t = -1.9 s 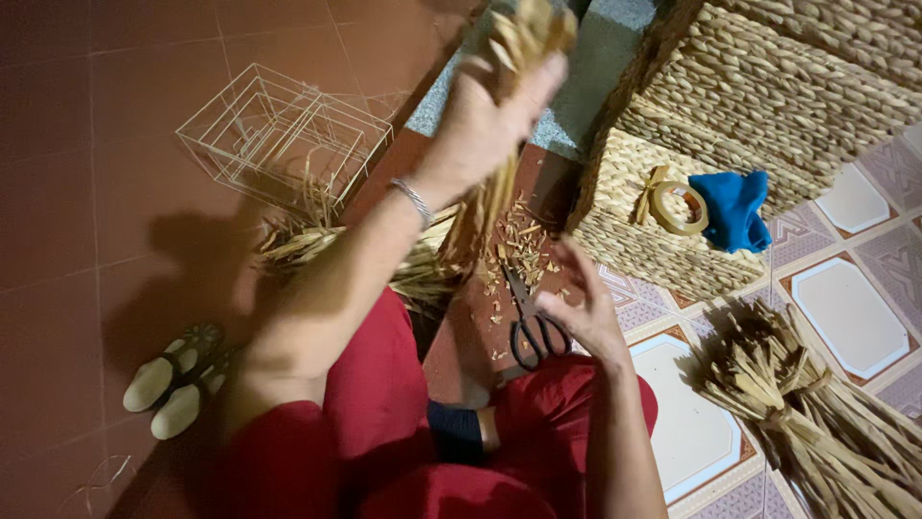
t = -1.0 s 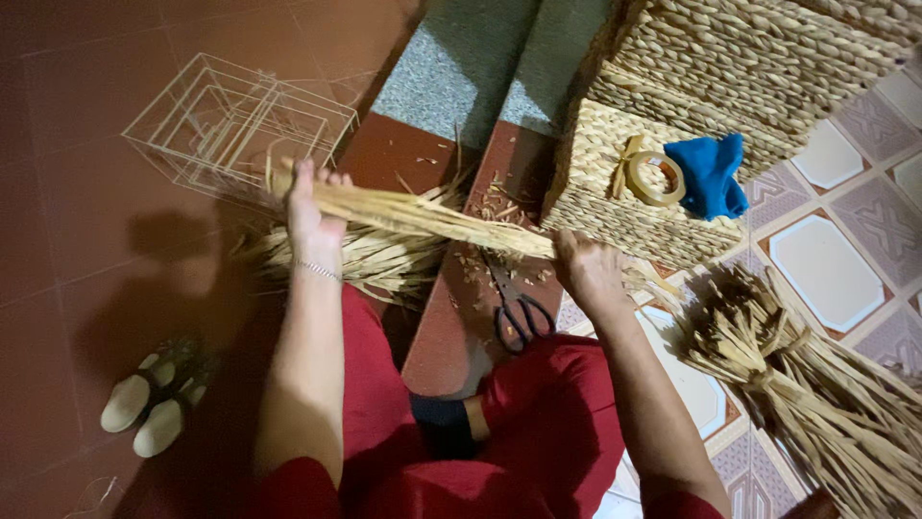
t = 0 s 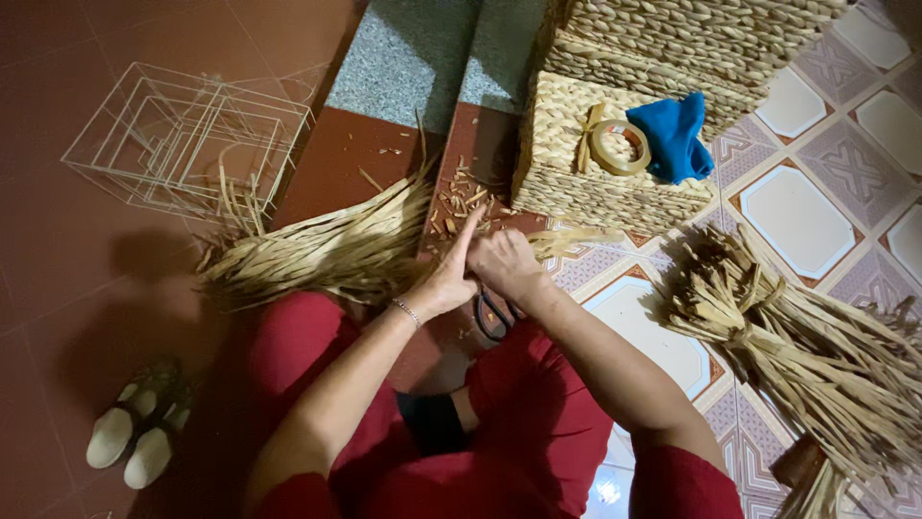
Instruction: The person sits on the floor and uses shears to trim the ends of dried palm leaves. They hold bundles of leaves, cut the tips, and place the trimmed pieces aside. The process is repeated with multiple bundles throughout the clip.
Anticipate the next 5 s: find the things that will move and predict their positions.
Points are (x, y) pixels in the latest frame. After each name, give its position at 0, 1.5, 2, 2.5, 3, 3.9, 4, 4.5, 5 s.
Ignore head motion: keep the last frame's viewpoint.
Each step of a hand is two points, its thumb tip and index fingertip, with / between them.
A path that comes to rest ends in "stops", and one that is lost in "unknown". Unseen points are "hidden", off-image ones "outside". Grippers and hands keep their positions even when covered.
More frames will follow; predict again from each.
thin bundle of dried palm leaves: (483, 257) (388, 224) (384, 217) (387, 215) (393, 219) (406, 233) (405, 233) (408, 230) (405, 239)
black-handled shears: (490, 300) (479, 277) (526, 272) (489, 250) (484, 246) (465, 244) (465, 245) (481, 252) (476, 249)
left hand: (473, 285)/(482, 203) (401, 202)/(404, 211) (394, 195)/(394, 215) (407, 206)/(404, 215) (411, 212)/(413, 218) (431, 228)/(426, 227) (432, 226)/(429, 220) (415, 212)/(424, 236) (419, 221)/(423, 239)
right hand: (485, 262)/(484, 262) (483, 301)/(497, 275) (514, 270)/(520, 264) (494, 252)/(482, 240) (486, 248)/(476, 262) (455, 270)/(475, 225) (455, 268)/(476, 228) (473, 273)/(489, 236) (465, 272)/(486, 227)

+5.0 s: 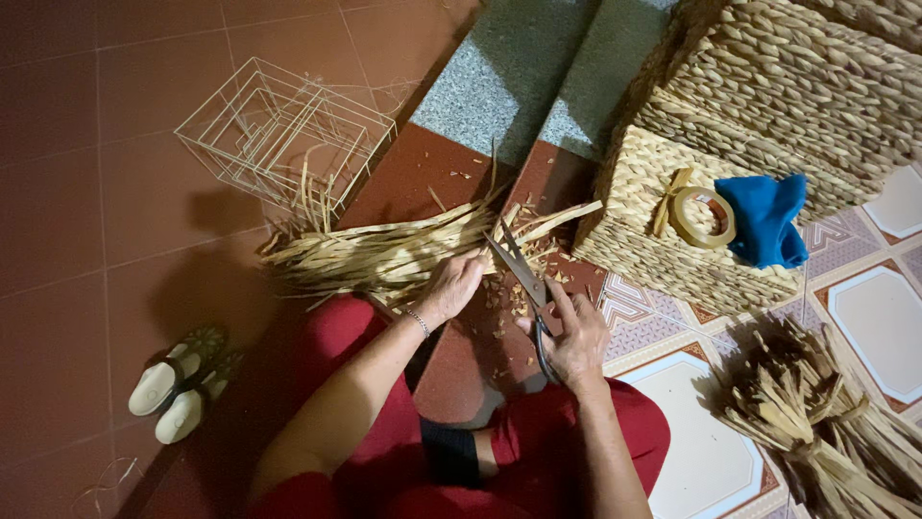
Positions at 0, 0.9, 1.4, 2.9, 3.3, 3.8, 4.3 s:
thin bundle of dried palm leaves: (464, 271) (463, 257) (466, 258) (442, 266) (438, 262) (438, 267) (442, 274)
black-handled shears: (536, 300) (525, 322) (524, 322) (565, 347) (536, 360) (548, 347) (553, 341)
left hand: (482, 256)/(482, 274) (482, 247)/(481, 251) (487, 255)/(483, 262) (448, 260)/(447, 269) (444, 255)/(435, 269) (449, 262)/(448, 266) (450, 276)/(450, 276)
right hand: (518, 318)/(550, 278) (512, 343)/(533, 315) (517, 338)/(523, 315) (582, 350)/(543, 335) (555, 375)/(519, 338) (558, 359)/(529, 340) (574, 347)/(529, 338)

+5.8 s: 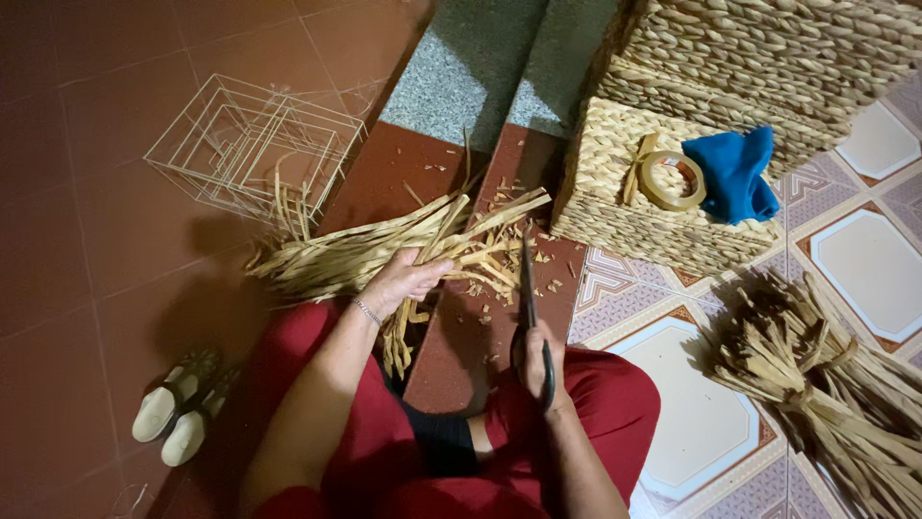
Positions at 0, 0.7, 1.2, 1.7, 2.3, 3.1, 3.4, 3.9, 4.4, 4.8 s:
thin bundle of dried palm leaves: (428, 262) (399, 225) (481, 278) (550, 345) (711, 484) (696, 439) (684, 423) stops
black-handled shears: (527, 314) (493, 309) (498, 343) stops
thick bundle of dried palm leaves: hidden hidden hidden hidden hidden hidden hidden (388, 253) (390, 255) (412, 220)
left hand: (450, 267)/(450, 263) (415, 230)/(419, 229) (488, 290)/(479, 295) (531, 382)/(534, 315) (488, 341)/(495, 308) (386, 211)/(376, 195) (402, 238)/(390, 226) (418, 258)/(394, 228) (414, 257)/(397, 247) (430, 224)/(414, 209)
right hand: (536, 329)/(516, 320) (493, 336)/(507, 303) (448, 362)/(464, 317) (550, 339)/(544, 336) (765, 504)/(753, 499) (653, 363)/(647, 376) (517, 303)/(515, 314) (513, 318)/(511, 325) (498, 317)/(500, 319) (495, 310)/(496, 311)

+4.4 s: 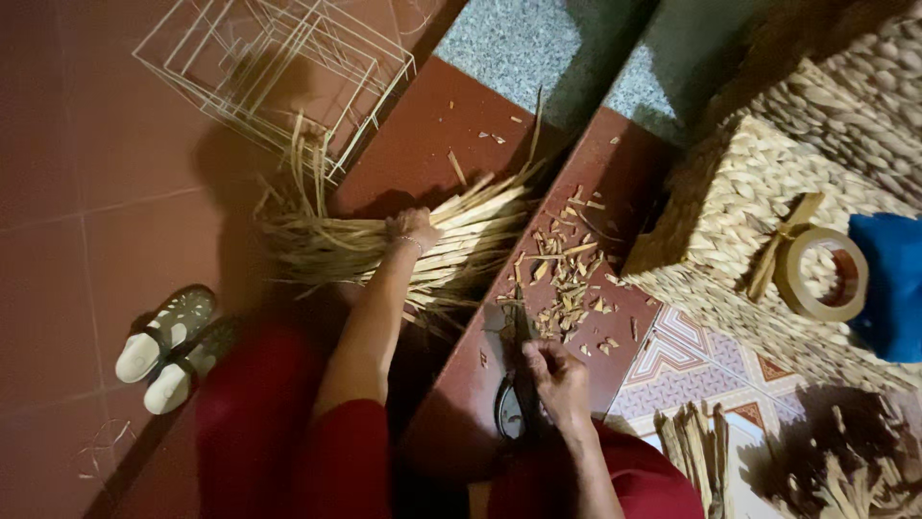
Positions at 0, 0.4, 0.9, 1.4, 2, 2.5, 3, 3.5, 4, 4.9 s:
thick bundle of dried palm leaves: (418, 226) (452, 199) (513, 323) (511, 304) (521, 333) (531, 344) (529, 344) (528, 335) (521, 337) (518, 342)
left hand: (445, 233)/(428, 215) (473, 208)/(457, 182) (507, 348)/(510, 316) (499, 328)/(486, 272) (509, 348)/(512, 318) (509, 340)/(507, 331) (548, 313)/(547, 295) (555, 310)/(541, 307) (560, 321)/(551, 303) (548, 325)/(543, 309)
right hand: (529, 349)/(530, 346) (526, 330)/(526, 327) (589, 341)/(550, 314) (575, 329)/(574, 319) (563, 336)/(569, 307) (573, 339)/(567, 319) (554, 336)/(553, 321) (547, 336)/(549, 325) (538, 339)/(538, 328) (534, 338)/(541, 316)

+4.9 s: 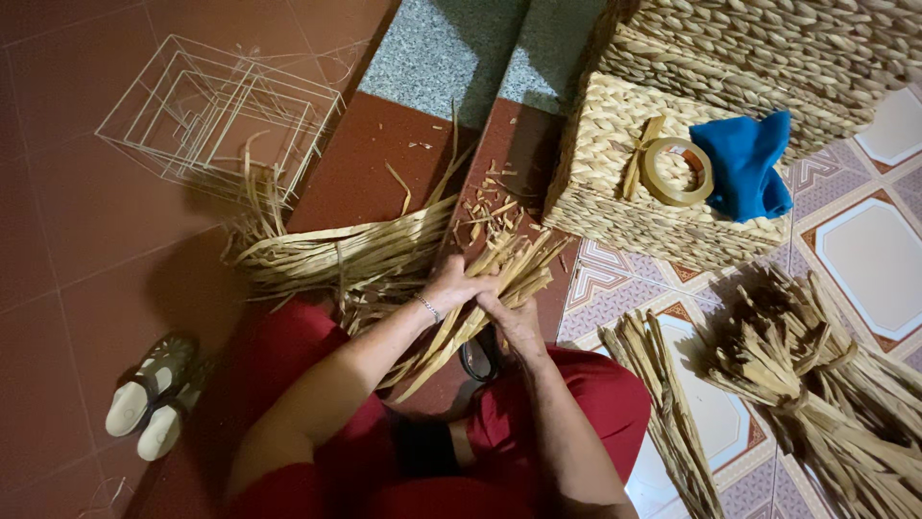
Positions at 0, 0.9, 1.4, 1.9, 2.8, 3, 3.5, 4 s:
black-handled shears: (481, 343) (481, 343) (481, 343) (481, 343) (481, 343) (481, 343) (481, 343) (477, 313)
thick bundle of dried palm leaves: (473, 303) (463, 309) (464, 309) (466, 306) (461, 289) (456, 276) (449, 269) (434, 248)
left hand: (495, 283)/(490, 274) (499, 290)/(464, 267) (495, 294)/(455, 269) (500, 309)/(483, 290) (495, 274)/(450, 245) (485, 247)/(444, 235) (482, 274)/(472, 261) (463, 237)/(459, 231)
right hand: (485, 296)/(489, 279) (476, 308)/(486, 287) (501, 289)/(500, 288) (535, 276)/(545, 253) (537, 256)/(546, 218) (437, 321)/(476, 270) (409, 293)/(415, 276) (487, 349)/(513, 307)

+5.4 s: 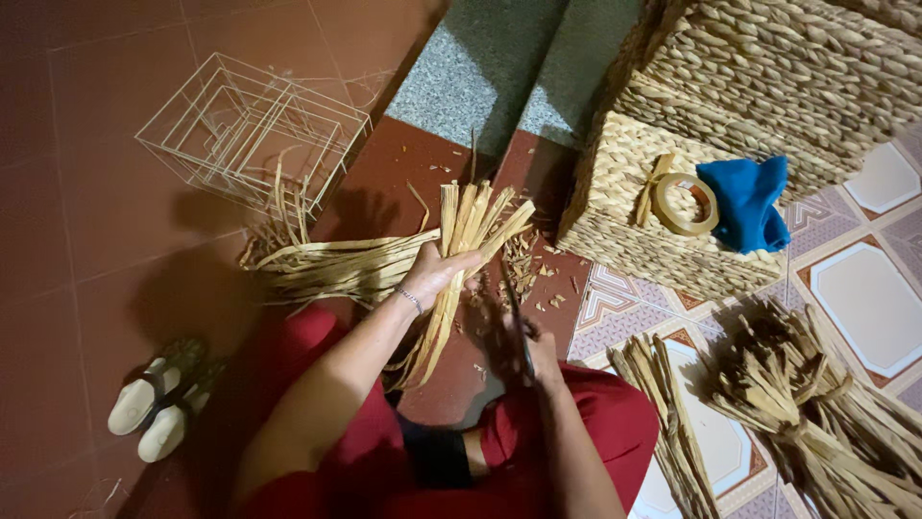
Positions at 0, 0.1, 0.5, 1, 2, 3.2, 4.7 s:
black-handled shears: (517, 320) (528, 306) (538, 294) (541, 296) (525, 303) (538, 305) (533, 305)
thick bundle of dried palm leaves: (454, 268) (454, 268) (457, 287) (458, 294) (452, 294) (461, 300) (464, 305)
left hand: (478, 256)/(475, 251) (479, 258)/(476, 255) (483, 275)/(481, 266) (484, 283)/(478, 283) (476, 279)/(442, 269) (488, 277)/(450, 277) (494, 286)/(486, 292)
right hand: (506, 317)/(505, 317) (521, 308)/(515, 310) (540, 301)/(514, 291) (540, 311)/(517, 298) (530, 320)/(504, 312) (536, 323)/(514, 312) (527, 317)/(519, 303)

